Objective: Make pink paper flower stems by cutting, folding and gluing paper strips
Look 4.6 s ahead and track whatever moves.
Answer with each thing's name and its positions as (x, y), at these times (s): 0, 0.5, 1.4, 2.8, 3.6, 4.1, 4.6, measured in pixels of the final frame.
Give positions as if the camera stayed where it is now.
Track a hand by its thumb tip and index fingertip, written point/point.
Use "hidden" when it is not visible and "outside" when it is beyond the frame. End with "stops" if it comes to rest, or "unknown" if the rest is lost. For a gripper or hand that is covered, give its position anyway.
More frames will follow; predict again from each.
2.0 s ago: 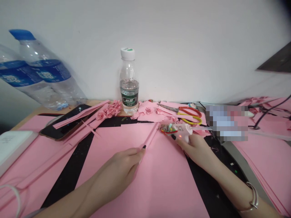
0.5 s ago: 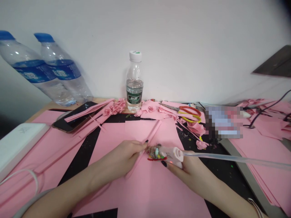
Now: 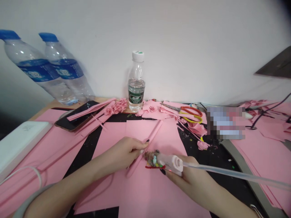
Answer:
pink hot glue gun: (165, 161) (159, 173) (155, 180) (158, 181) (195, 147) (188, 123) (189, 122)
left hand: (146, 149)/(149, 159) (146, 148)/(139, 161) (145, 148)/(143, 162) (143, 149)/(140, 161) (148, 148)/(143, 163) (149, 151)/(151, 162) (148, 151)/(150, 163)
right hand: (166, 167)/(163, 172) (162, 177)/(168, 184) (162, 182)/(168, 187) (168, 185)/(170, 187) (187, 153)/(187, 155) (180, 129)/(185, 142) (181, 128)/(182, 140)

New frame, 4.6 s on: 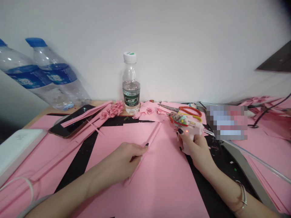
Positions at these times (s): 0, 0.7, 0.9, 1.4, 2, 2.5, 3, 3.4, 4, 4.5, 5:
pink hot glue gun: (187, 124) (187, 126) (188, 126) (187, 126) (187, 127) (188, 126) (188, 126) (188, 127) (188, 127) (183, 128) (180, 128)
left hand: (145, 156)/(147, 169) (146, 151)/(147, 167) (146, 151)/(146, 166) (142, 152)/(150, 156) (146, 152)/(148, 156) (145, 153)/(159, 150) (149, 146)/(153, 155) (149, 149)/(155, 151) (148, 149)/(158, 143) (147, 149)/(156, 142) (146, 148)/(156, 143)

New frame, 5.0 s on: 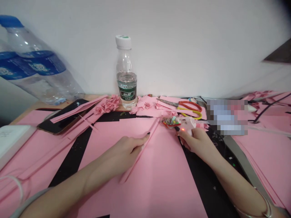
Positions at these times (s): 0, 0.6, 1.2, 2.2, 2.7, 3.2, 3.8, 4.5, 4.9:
pink hot glue gun: (180, 124) (179, 124) (178, 126) (174, 133) (172, 138) (170, 143) (168, 148) (164, 158) (163, 162)
left hand: (144, 144)/(154, 140) (145, 144)/(156, 138) (144, 145)/(156, 147) (144, 145)/(155, 141) (143, 145)/(155, 139) (141, 148)/(153, 139) (139, 148)/(152, 144) (139, 147)/(152, 143) (142, 146)/(150, 152)
right hand: (177, 129)/(182, 143) (176, 129)/(183, 144) (176, 132)/(186, 147) (173, 139)/(184, 157) (171, 145)/(182, 161) (170, 149)/(182, 166) (170, 156)/(179, 167) (167, 163)/(167, 171) (164, 168)/(163, 177)

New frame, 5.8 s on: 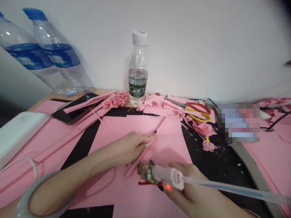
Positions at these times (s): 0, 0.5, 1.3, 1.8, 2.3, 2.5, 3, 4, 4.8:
pink hot glue gun: (161, 174) (158, 180) (156, 183) (160, 176) (169, 164) (173, 158) (184, 139) (200, 129) (212, 124)
left hand: (151, 143)/(157, 151) (148, 144)/(158, 148) (146, 146)/(158, 147) (148, 144)/(159, 150) (148, 144)/(157, 145) (147, 144)/(157, 147) (144, 146)/(157, 135) (152, 146)/(162, 143) (151, 146)/(163, 143)
right hand: (166, 181)/(172, 189) (163, 185)/(171, 193) (162, 190)/(168, 195) (163, 182)/(170, 191) (170, 170)/(176, 178) (175, 163)/(179, 173) (183, 145)/(174, 136) (192, 135)/(195, 149) (202, 131)/(197, 136)

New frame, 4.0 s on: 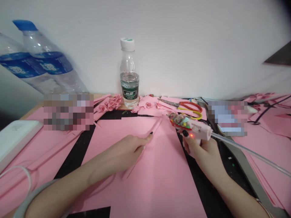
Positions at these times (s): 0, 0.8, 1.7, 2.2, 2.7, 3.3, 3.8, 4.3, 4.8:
pink hot glue gun: (191, 127) (201, 121) (201, 122) (205, 118) (202, 99) (197, 97) (196, 104) stops
folded pink paper strip: (145, 144) (145, 145) (144, 143) (141, 142) (140, 138) (141, 142) (140, 153) (146, 133) (144, 140)
left hand: (146, 146)/(156, 143) (146, 145)/(157, 142) (143, 146)/(148, 152) (146, 141)/(153, 133) (141, 140)/(150, 129) (141, 148)/(152, 135) (146, 152)/(151, 151) (153, 149)/(152, 144) (153, 144)/(154, 141)
right hand: (183, 132)/(188, 146) (192, 128)/(188, 133) (191, 128)/(189, 140) (197, 123)/(193, 132) (201, 105)/(201, 107) (183, 111)/(183, 98) (158, 145)/(157, 144) (168, 135)/(166, 136) (162, 140)/(160, 140)

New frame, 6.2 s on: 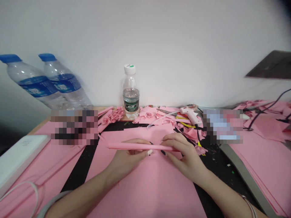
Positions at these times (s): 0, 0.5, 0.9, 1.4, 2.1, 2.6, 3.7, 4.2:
folded pink paper strip: (142, 147) (141, 144) (141, 144) (139, 142) (139, 141) (139, 139) (138, 137) (138, 136)
left hand: (153, 151)/(153, 147) (151, 149)/(150, 144) (151, 148)/(149, 143) (149, 146)/(148, 142) (149, 145)/(147, 142) (146, 143)/(145, 141) (145, 140)/(144, 139) (144, 140)/(143, 139)
right hand: (166, 149)/(160, 148) (168, 147)/(161, 145) (169, 147)/(161, 145) (170, 144)/(164, 142) (170, 145)/(164, 143) (171, 143)/(166, 142) (174, 143)/(166, 142) (174, 144)/(165, 142)

